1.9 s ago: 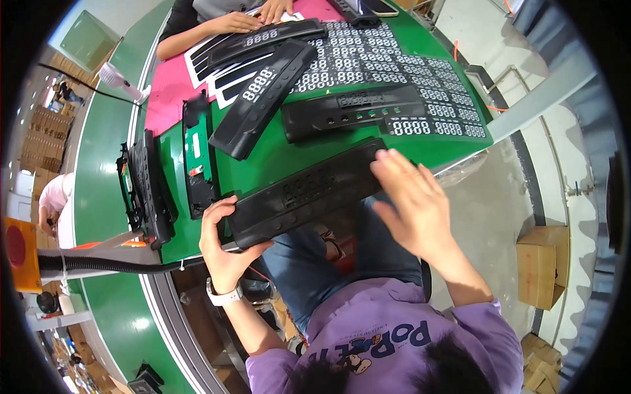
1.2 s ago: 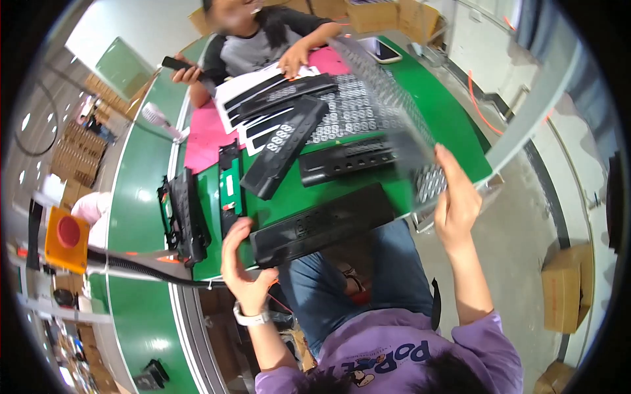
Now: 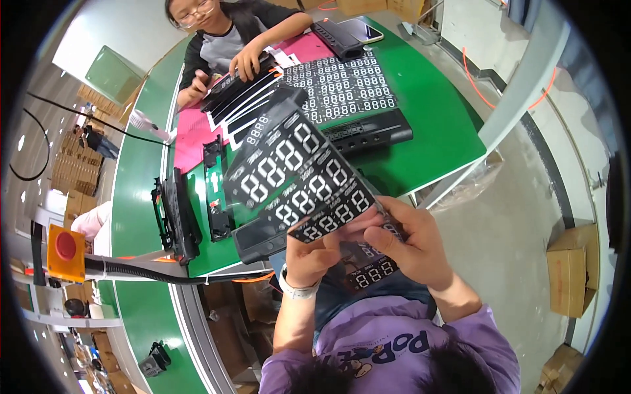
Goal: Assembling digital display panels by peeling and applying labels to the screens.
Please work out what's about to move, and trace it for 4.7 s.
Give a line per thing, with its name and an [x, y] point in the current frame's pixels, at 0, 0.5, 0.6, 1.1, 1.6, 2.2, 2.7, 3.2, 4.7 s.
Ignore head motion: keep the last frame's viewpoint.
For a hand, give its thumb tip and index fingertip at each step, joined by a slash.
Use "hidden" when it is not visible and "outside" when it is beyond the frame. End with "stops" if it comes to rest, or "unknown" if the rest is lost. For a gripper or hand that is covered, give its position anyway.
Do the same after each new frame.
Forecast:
clear sheet of digit labels: [320, 192] [323, 194] [320, 192] [366, 148] [376, 105] stops
pair of black display panels: [264, 236] [264, 236] [264, 236] [264, 236] [264, 236] [264, 236] [264, 236] [281, 227] [276, 226]
black digit label: hidden hidden hidden [480, 172] [434, 205] [333, 267] [309, 274] [303, 202] [302, 227]
black digit label: hidden hidden hidden [490, 148] [413, 188] [255, 234] [244, 258] [249, 215] [234, 260]
left hand: [330, 259]/[333, 258] [315, 262]/[346, 231] [313, 265]/[335, 257] [299, 168]/[299, 174] [340, 171]/[347, 197] [284, 253]/[283, 233] [292, 266]/[259, 248] [264, 224]/[254, 210] [256, 236]/[240, 232]
right hand: [365, 231]/[364, 196] [387, 202]/[363, 222] [381, 206]/[363, 223] [511, 153]/[490, 152] [422, 199]/[430, 191] [344, 302]/[347, 280] [325, 277]/[322, 265] [319, 193]/[316, 188] [316, 218]/[318, 213]

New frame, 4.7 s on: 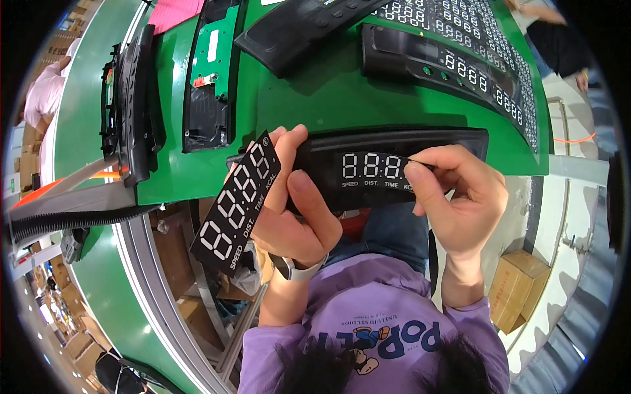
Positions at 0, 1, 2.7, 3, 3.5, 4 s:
pair of black display panels: [360, 165] [376, 161] [383, 159] [374, 153] [375, 152] [399, 160]
black digit label: [377, 170] [374, 168] [375, 147] [362, 135] hidden hidden
black digit label: [235, 205] [251, 216] [208, 219] [227, 194] [211, 125] [383, 247]
left hand: [293, 166]/[254, 147] [336, 159]/[266, 137] [303, 193]/[256, 149] [288, 183]/[249, 140] [286, 148]/[245, 120] [385, 264]/[402, 223]
right hand: [407, 165]/[416, 161] [406, 159]/[414, 161] [450, 172]/[472, 146] [439, 177]/[456, 137] [454, 132]/[486, 116] [396, 239]/[396, 220]

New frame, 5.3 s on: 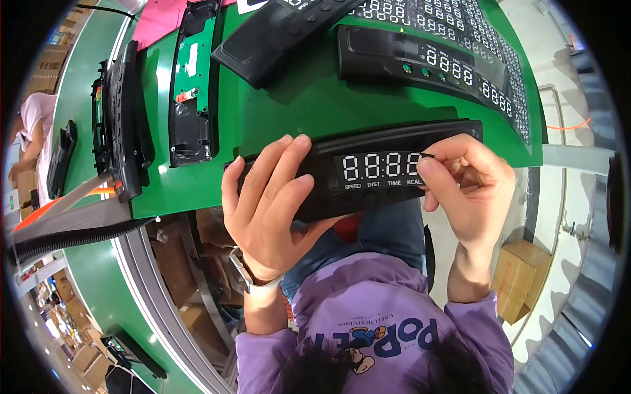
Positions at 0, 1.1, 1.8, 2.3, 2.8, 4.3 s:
pair of black display panels: [355, 172] [356, 169] [364, 167] [365, 167] [360, 157] [367, 155]
black digit label: [383, 169] [381, 169] [378, 167] [378, 166] [374, 149] [381, 145]
left hand: [341, 203]/[304, 184] [325, 200]/[330, 195] [322, 208]/[347, 182] [331, 216]/[336, 180] [327, 212]/[329, 166] [347, 191]/[356, 121]
right hand: [419, 161]/[425, 158] [419, 161]/[425, 161] [413, 161]/[422, 162] [398, 161]/[422, 159] [424, 174]/[422, 145] [398, 206]/[420, 155]

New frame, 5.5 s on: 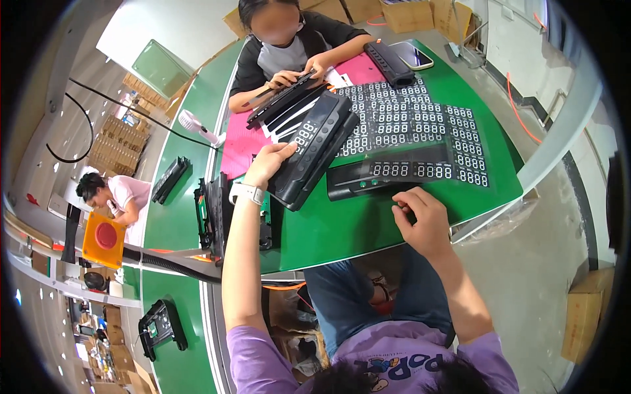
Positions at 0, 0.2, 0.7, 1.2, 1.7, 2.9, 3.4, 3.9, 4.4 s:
black display panel: [219, 212] [219, 212] [220, 199] [218, 192] [222, 199] [380, 217] [362, 311] [324, 244] [328, 238]
left hand: [297, 143]/[299, 152] [296, 145]/[298, 151] [234, 215]/[215, 216] [238, 223]/[217, 210] [235, 239]/[211, 223] [396, 326]/[377, 269] [327, 332]/[346, 310] [311, 275]/[286, 234] [314, 267]/[293, 227]
right hand: [397, 208]/[398, 200] [395, 209]/[396, 202] [399, 208]/[399, 203] [399, 205]/[400, 201] [398, 205]/[399, 201] [372, 310]/[405, 249] [406, 305]/[382, 276] [375, 248]/[347, 208] [380, 243]/[354, 199]

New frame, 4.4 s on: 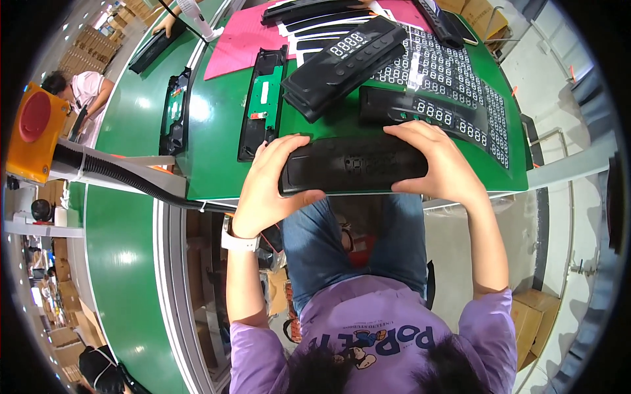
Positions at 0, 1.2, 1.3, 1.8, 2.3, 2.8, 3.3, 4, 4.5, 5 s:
clear sheet of digit labels: [461, 97] [461, 97] [461, 97] [469, 111] [464, 147] [472, 149] [468, 148] [452, 76] [456, 90] [456, 90]
black display panel: [353, 164] [350, 164] [351, 164] [366, 164] stops
black digit label: hidden hidden hidden hidden hidden hidden hidden [525, 219] [509, 209] [451, 230]
black digit label: hidden hidden hidden hidden hidden hidden hidden [533, 204] [502, 198] [405, 216]
left hand: [321, 199]/[307, 141] [301, 198]/[291, 155] [301, 199]/[292, 155] [339, 176]/[335, 158] [486, 226]/[487, 191] [468, 237]/[461, 232] [465, 240]/[468, 236] [442, 85]/[420, 67] [469, 119]/[439, 116] [399, 218]/[404, 222]
right hand: [403, 187]/[390, 129] [352, 211]/[351, 171] [419, 192]/[432, 158] [503, 159]/[510, 138] [498, 216]/[508, 201] [484, 236]/[494, 199] [502, 230]/[487, 215] [543, 219]/[526, 214] [518, 213]/[512, 189] [431, 234]/[447, 231]

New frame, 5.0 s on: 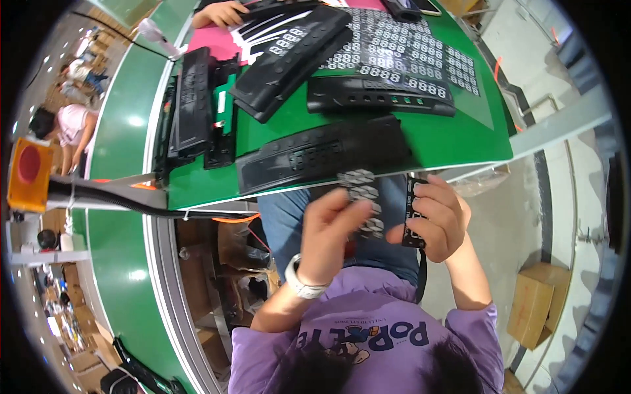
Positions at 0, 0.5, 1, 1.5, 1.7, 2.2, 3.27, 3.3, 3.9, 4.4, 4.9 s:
black digit label: [415, 212] [389, 201] [390, 210] [346, 222] [343, 234] [342, 156] [327, 169] [327, 169] [327, 169] [320, 166] [317, 166]
black digit label: [362, 202] [309, 183] [313, 185] [298, 204] [274, 214] [236, 151] [233, 159] [233, 159] [234, 160] [235, 161] [226, 164]
left hand: [355, 205]/[361, 209] [358, 228]/[326, 195] [352, 227]/[325, 203] [341, 236]/[310, 220] [321, 249]/[287, 210] [267, 162]/[257, 144] [259, 157]/[240, 151] [259, 158]/[239, 151] [260, 160]/[236, 145] [293, 163]/[245, 143] [299, 163]/[239, 147]
right hand: [395, 219]/[409, 214] [358, 208]/[374, 220] [360, 211]/[365, 230] [354, 222]/[345, 229] [374, 257]/[371, 200] [360, 153]/[363, 150] [348, 161]/[350, 153] [348, 161]/[350, 154] [348, 162]/[350, 155] [346, 160]/[349, 156] [343, 160]/[346, 157]

